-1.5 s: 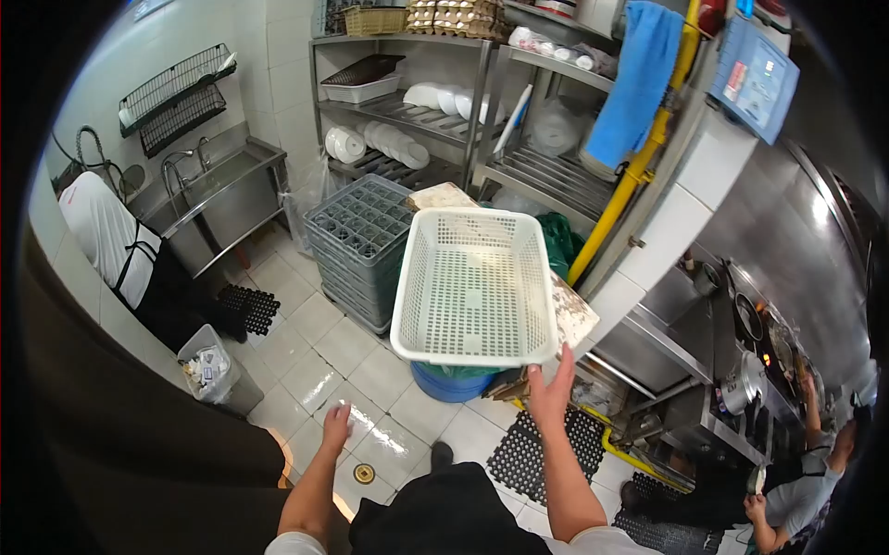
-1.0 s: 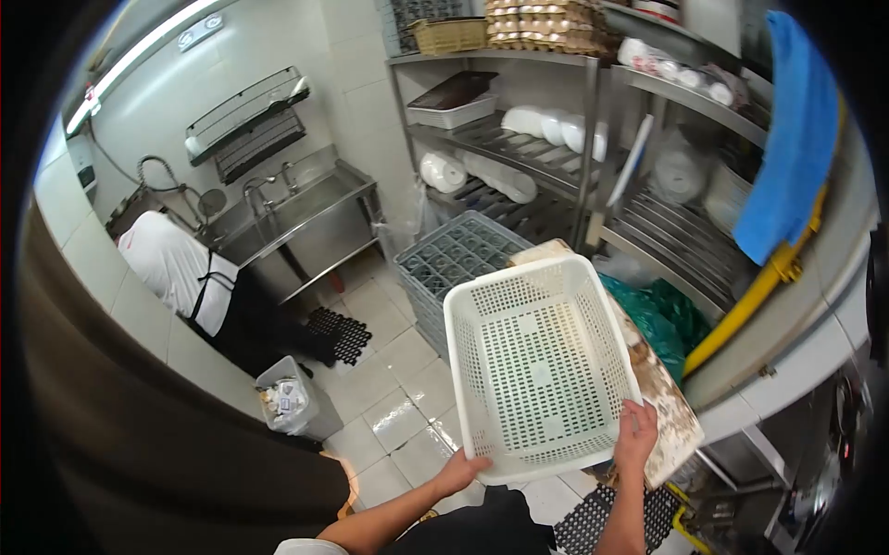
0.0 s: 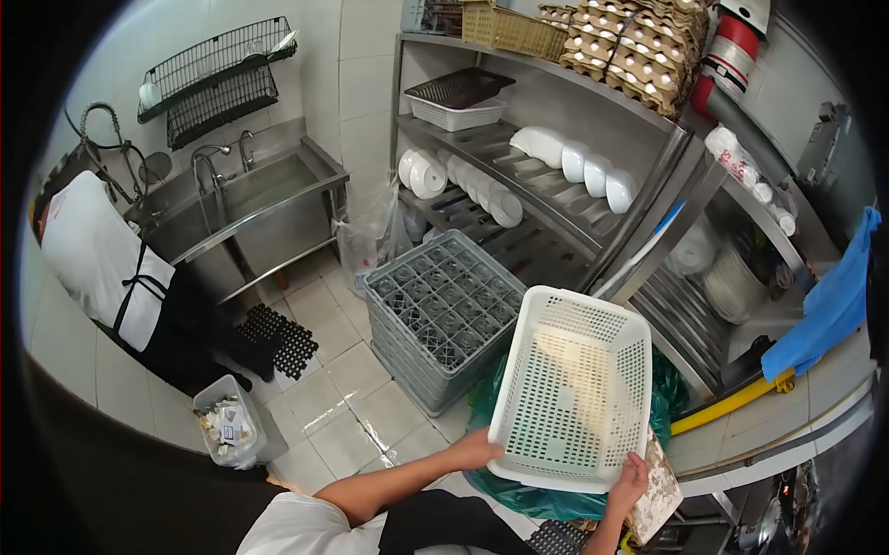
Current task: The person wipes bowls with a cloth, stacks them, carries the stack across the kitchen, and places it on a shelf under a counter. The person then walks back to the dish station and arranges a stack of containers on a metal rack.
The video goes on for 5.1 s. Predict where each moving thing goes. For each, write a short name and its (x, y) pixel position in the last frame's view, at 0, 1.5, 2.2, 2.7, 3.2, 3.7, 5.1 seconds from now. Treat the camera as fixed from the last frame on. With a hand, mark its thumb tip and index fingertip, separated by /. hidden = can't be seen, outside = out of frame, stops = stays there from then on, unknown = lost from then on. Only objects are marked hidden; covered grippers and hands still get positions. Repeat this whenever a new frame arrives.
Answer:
white perforated plastic basket: (574, 391) (418, 270) (447, 267) (454, 287) (462, 277) (433, 183) (470, 120)
white lattice plastic basket: (457, 111) (457, 111) (457, 111) (457, 111) (457, 111) (442, 124) (429, 107)
brown plastic dish rack: (460, 87) (460, 87) (460, 87) (460, 87) (460, 87) (445, 93) (433, 78)
left hand: (500, 449)/(515, 430) (373, 322)/(376, 322) (391, 282)/(397, 282) (403, 213)/(408, 202) (432, 112)/(437, 96) (434, 119)/(433, 112) (429, 100)/(424, 93)
right hand: (629, 462)/(630, 453) (468, 313)/(480, 309) (451, 326)/(470, 325) (428, 348)/(435, 349) (436, 333)/(436, 329) (432, 199)/(439, 208) (400, 168)/(402, 166)

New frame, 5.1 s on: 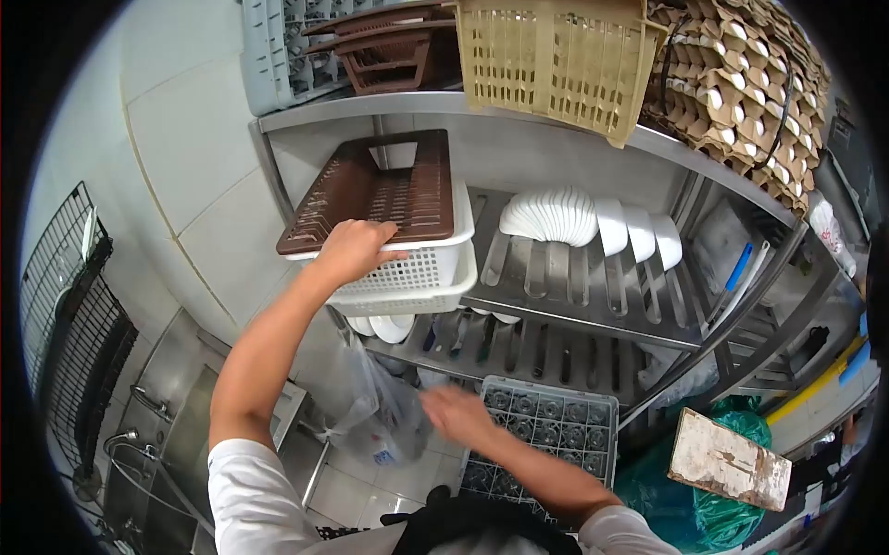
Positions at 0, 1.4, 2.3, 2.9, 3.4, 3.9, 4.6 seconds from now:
brown plastic dish rack: (375, 191) (432, 170) (440, 167) stops
left hand: (406, 254)/(382, 238) (472, 238)/(475, 210) unknown
right hand: (430, 407)/(427, 397) outside unknown

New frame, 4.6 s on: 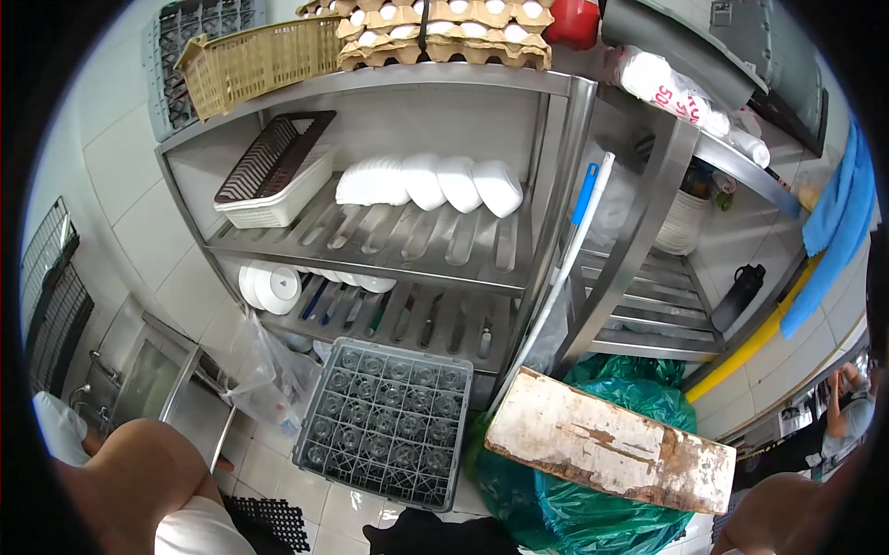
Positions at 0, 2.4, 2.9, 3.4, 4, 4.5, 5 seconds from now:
white bowl: (497, 187) (471, 231) (438, 404) (557, 423) (584, 411) stops
blue cloth: (833, 222) (833, 222) (844, 222) (828, 374) (648, 545) (595, 483) (582, 494)

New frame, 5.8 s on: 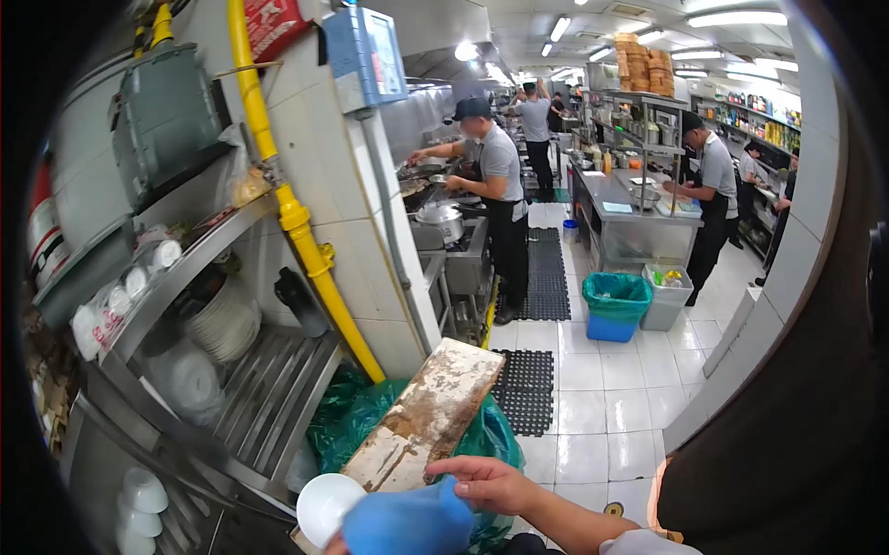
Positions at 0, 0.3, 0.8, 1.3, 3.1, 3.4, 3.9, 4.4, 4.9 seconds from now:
white bowl: (331, 508) (331, 508) (331, 508) (331, 508) (331, 508) (327, 508) (330, 520) (416, 409) (443, 418)
blue cloth: (410, 522) (276, 483) (471, 552) outside (452, 398) (500, 436) (520, 411) (492, 417) (511, 364)
left hand: (386, 512)/(410, 492) (397, 506)/(418, 490) (466, 531)/(484, 512) outside/(488, 552) (359, 359)/(353, 363) (372, 486)/(345, 474) (375, 526)/(363, 523) (462, 452)/(447, 439) (426, 417)/(417, 391)
right hand: (457, 487)/(429, 468) (471, 484)/(442, 480) (516, 531)/(485, 538) outside (458, 368)/(451, 356) (457, 442)/(439, 420) (498, 397)/(487, 380) (485, 355)/(484, 349) (475, 366)/(468, 343)

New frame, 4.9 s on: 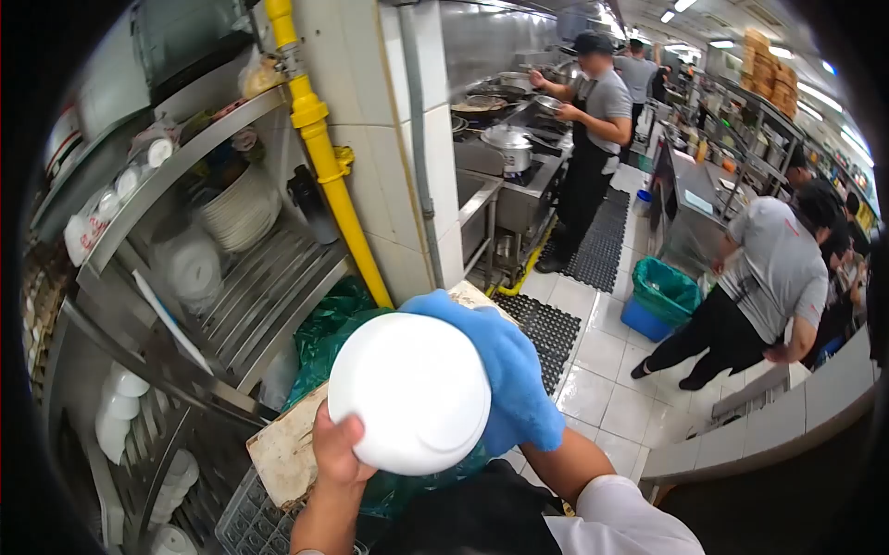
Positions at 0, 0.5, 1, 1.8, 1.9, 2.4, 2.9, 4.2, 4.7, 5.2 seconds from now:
white bowl: (410, 393) (371, 361) (378, 382) (399, 419) (401, 426) (398, 443) (376, 428) (351, 389) stops
blue cloth: (507, 368) (450, 400) (443, 450) (460, 440) (458, 453) (416, 441) (420, 449) (296, 478) (361, 483) (357, 488)
left hand: (359, 419)/(372, 370) (394, 405)/(393, 381) (338, 440)/(346, 398) (350, 424)/(367, 413) (369, 438)/(368, 421) (359, 444)/(349, 416) (337, 439)/(334, 420) (141, 408)/(142, 408) (131, 382)/(139, 384) (134, 370)/(139, 371)
right hand: (452, 364)/(454, 331) (421, 375)/(419, 341) (401, 374)/(389, 347) (432, 440)/(433, 419) (433, 465)/(421, 437) (390, 456)/(383, 443) (407, 457)/(383, 437) (292, 493)/(281, 468) (347, 492)/(323, 458) (332, 470)/(331, 453)

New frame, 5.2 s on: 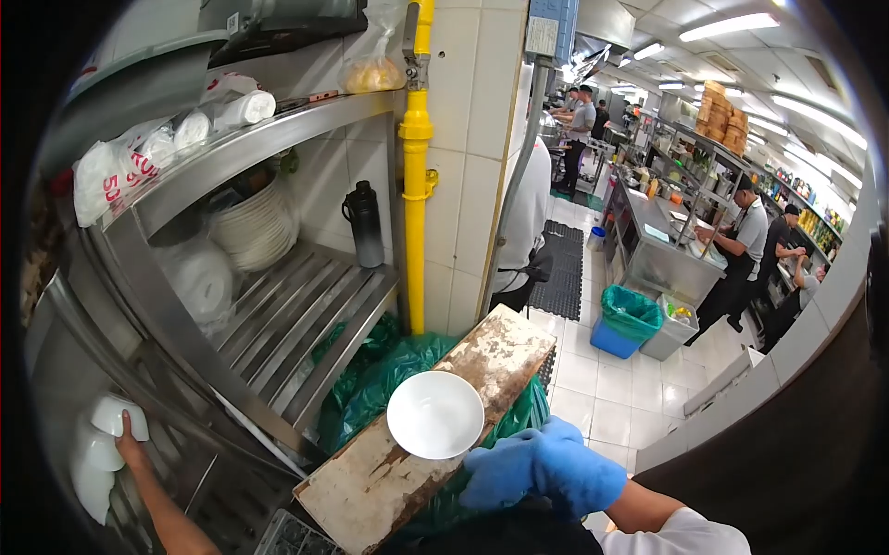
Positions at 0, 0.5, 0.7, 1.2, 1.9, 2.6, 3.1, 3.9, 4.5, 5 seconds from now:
white bowl: (119, 418) (146, 489) outside (430, 539) (527, 411) (579, 417) (516, 427) (539, 406) (544, 423) (540, 451)
blue cloth: (545, 469) (522, 467) (519, 462) (539, 445) (594, 399) (610, 353) (611, 396) (589, 428) (560, 442) (574, 404)
left hand: (122, 408)/(125, 409) (142, 481)/(133, 476) outside outside/(411, 550) (512, 465)/(459, 429) (588, 453)/(568, 431) (459, 476)/(455, 430) (515, 430)/(484, 409) (517, 431)/(493, 411) (512, 436)/(494, 420)
right hand: (514, 464)/(496, 454) (495, 479)/(475, 469) (501, 473)/(477, 462) (494, 441)/(496, 422) (553, 395)/(536, 360) (606, 385)/(581, 349) (572, 423)/(565, 362) (569, 415)/(580, 404) (537, 449)/(536, 438) (542, 412)/(539, 399)

